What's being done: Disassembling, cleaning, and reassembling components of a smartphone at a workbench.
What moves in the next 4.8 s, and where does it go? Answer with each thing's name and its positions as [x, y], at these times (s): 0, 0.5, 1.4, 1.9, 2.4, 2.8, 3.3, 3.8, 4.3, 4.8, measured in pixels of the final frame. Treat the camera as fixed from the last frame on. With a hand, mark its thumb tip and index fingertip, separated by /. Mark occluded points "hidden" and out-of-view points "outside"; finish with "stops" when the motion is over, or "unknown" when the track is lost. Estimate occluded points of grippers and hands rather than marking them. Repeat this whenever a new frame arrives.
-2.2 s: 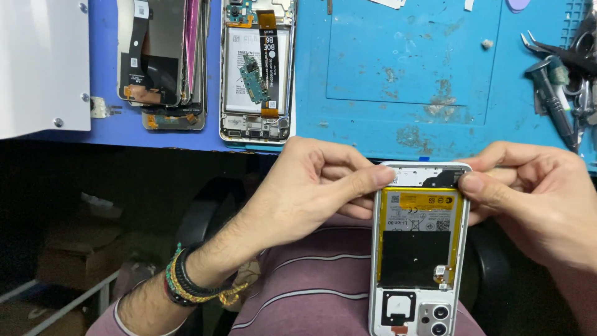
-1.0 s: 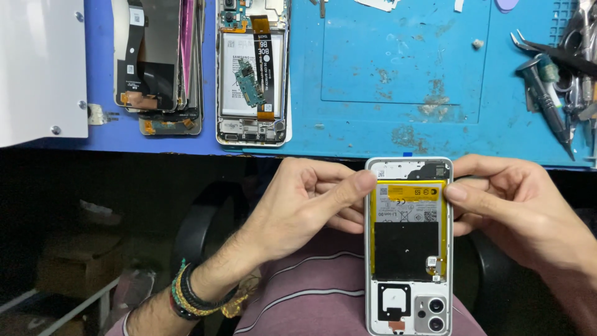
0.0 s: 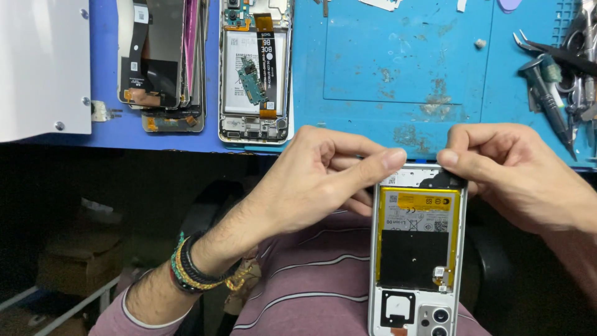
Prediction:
silver smartphone with exposed yellow-edged battery: [417, 251] [415, 253] [412, 251] [410, 251] [411, 247] [414, 242] [416, 240] [411, 245] [444, 188] [454, 164]
left hand: [391, 163]/[401, 173] [410, 164]/[409, 171] [394, 193]/[395, 172] [412, 180]/[402, 185] [376, 191]/[380, 198] [377, 223]/[389, 224] [376, 250]/[389, 248] [378, 235]/[386, 244] [389, 166]/[407, 179] [380, 138]/[405, 152]
right hand: [445, 158]/[457, 182] [457, 154]/[451, 180] [464, 188]/[448, 191] [459, 187]/[443, 190] [457, 184]/[440, 190] [463, 213]/[443, 206] [458, 249]/[439, 232] [453, 248]/[433, 233] [483, 199]/[467, 164] [491, 189]/[476, 154]

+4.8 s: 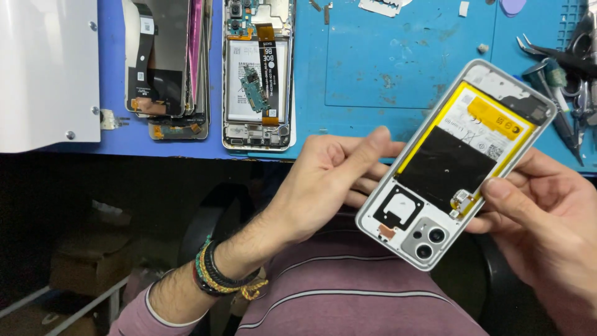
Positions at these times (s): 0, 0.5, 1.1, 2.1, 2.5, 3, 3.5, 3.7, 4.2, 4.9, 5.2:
silver smartphone with exposed yellow-edged battery: [455, 166] [470, 145] [461, 170] [407, 259] [408, 260] [408, 259] [402, 257] [404, 261] [406, 265] stops
left hand: [379, 141]/[406, 154] [402, 179]/[413, 169] [398, 189]/[410, 183] [410, 196]/[408, 167] [408, 207]/[406, 172] [401, 222]/[417, 164] [391, 218]/[407, 171] [394, 220]/[408, 183] [400, 231]/[416, 130] [373, 188]/[375, 194] [368, 182]/[370, 187]
right hand: [493, 190]/[478, 155] [495, 183]/[493, 147] [510, 208]/[495, 136] [417, 231]/[394, 192] [419, 224]/[397, 199] [427, 223]/[400, 201] [440, 202]/[437, 211] [442, 205]/[446, 216] [442, 165]/[444, 185] [460, 174]/[464, 183] [457, 171]/[460, 182]

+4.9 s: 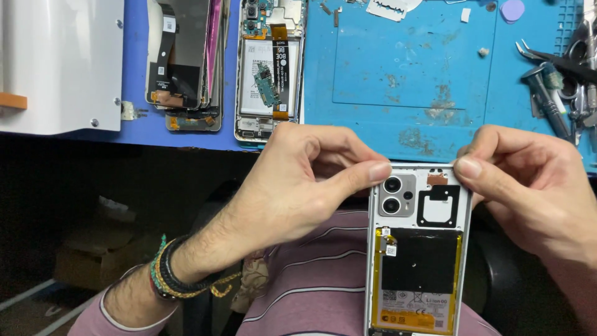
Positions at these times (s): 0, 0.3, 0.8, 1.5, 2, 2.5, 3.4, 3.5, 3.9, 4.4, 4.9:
silver smartphone with exposed yellow-edged battery: [418, 255] [414, 254] [414, 254] [417, 242] [413, 235] [432, 178] [497, 139] [497, 143] [499, 131] [450, 83] [423, 100]
left hand: [381, 174]/[383, 180] [376, 169]/[378, 175] [425, 167]/[429, 171] [376, 170]/[393, 172] [375, 202]/[384, 202] [368, 128]/[396, 155] [437, 190]/[439, 187] [437, 191]/[438, 190] [436, 186]/[436, 185] [425, 177]/[425, 185] [352, 117]/[349, 1]
right hand: [465, 168]/[468, 177] [462, 165]/[464, 176] [460, 166]/[462, 174] [466, 176]/[451, 160] [458, 190]/[461, 191] [480, 154]/[459, 126] [529, 179]/[535, 154] [521, 184]/[526, 161] [529, 181]/[529, 146] [495, 115]/[488, 84] [460, 80]/[435, 69]

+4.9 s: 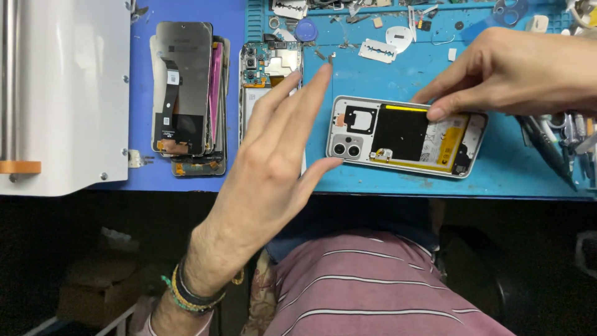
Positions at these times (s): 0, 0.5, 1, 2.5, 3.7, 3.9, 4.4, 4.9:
silver smartphone with exposed yellow-edged battery: [406, 136] [407, 137] [408, 135] [412, 128] [406, 128] [399, 153] [399, 150] [405, 144]
left hand: [338, 165]/[325, 73] [350, 169]/[385, 95] [355, 172]/[385, 98] [389, 143]/[396, 68] unknown
right hand: [439, 119]/[415, 107] [435, 114]/[410, 102] [435, 115]/[423, 98] [437, 167]/[445, 99] [454, 160]/[461, 122] [426, 185]/[452, 140] [427, 184]/[456, 135] [435, 187]/[444, 135]

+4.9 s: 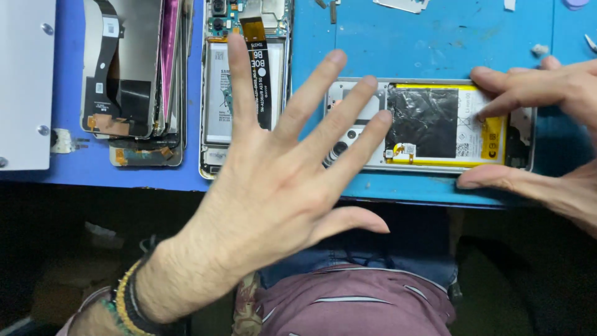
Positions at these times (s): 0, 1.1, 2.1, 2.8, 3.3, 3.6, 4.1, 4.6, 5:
silver smartphone with exposed yellow-edged battery: [429, 126] [423, 128] [424, 128] [406, 132] [412, 127] [409, 132] [408, 126] [421, 117] [411, 121]
left hand: [392, 224]/[386, 112] [379, 202]/[379, 137] [368, 189]/[367, 96] [364, 182]/[356, 125] [391, 186]/[365, 85] [376, 175]/[341, 116] [353, 179]/[342, 110] [339, 195]/[299, 104] [344, 213]/[312, 110]
right hand: [468, 186]/[488, 113] [461, 191]/[486, 112] [467, 193]/[471, 100] [499, 207]/[497, 164] [498, 200]/[495, 156] [498, 205]/[491, 162] [499, 187]/[499, 141] [429, 200]/[441, 98] [388, 179]/[365, 117]

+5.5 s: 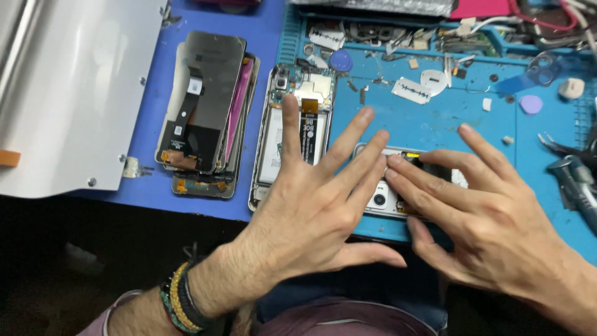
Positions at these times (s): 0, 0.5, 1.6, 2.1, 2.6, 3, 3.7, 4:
dark precision screwdriver with silver cap: [576, 191] [576, 191] outside [585, 198] [567, 189] [553, 204] stops
left hand: [404, 260]/[384, 154] [406, 259]/[383, 135] [465, 285]/[498, 203] [460, 272]/[487, 196] [484, 288]/[485, 209] outside outside outside
right hand: [418, 223]/[392, 171] [392, 236]/[393, 172] [582, 215]/outside [562, 204]/[566, 185] [546, 192]/[556, 175] [527, 194]/[537, 173] stops

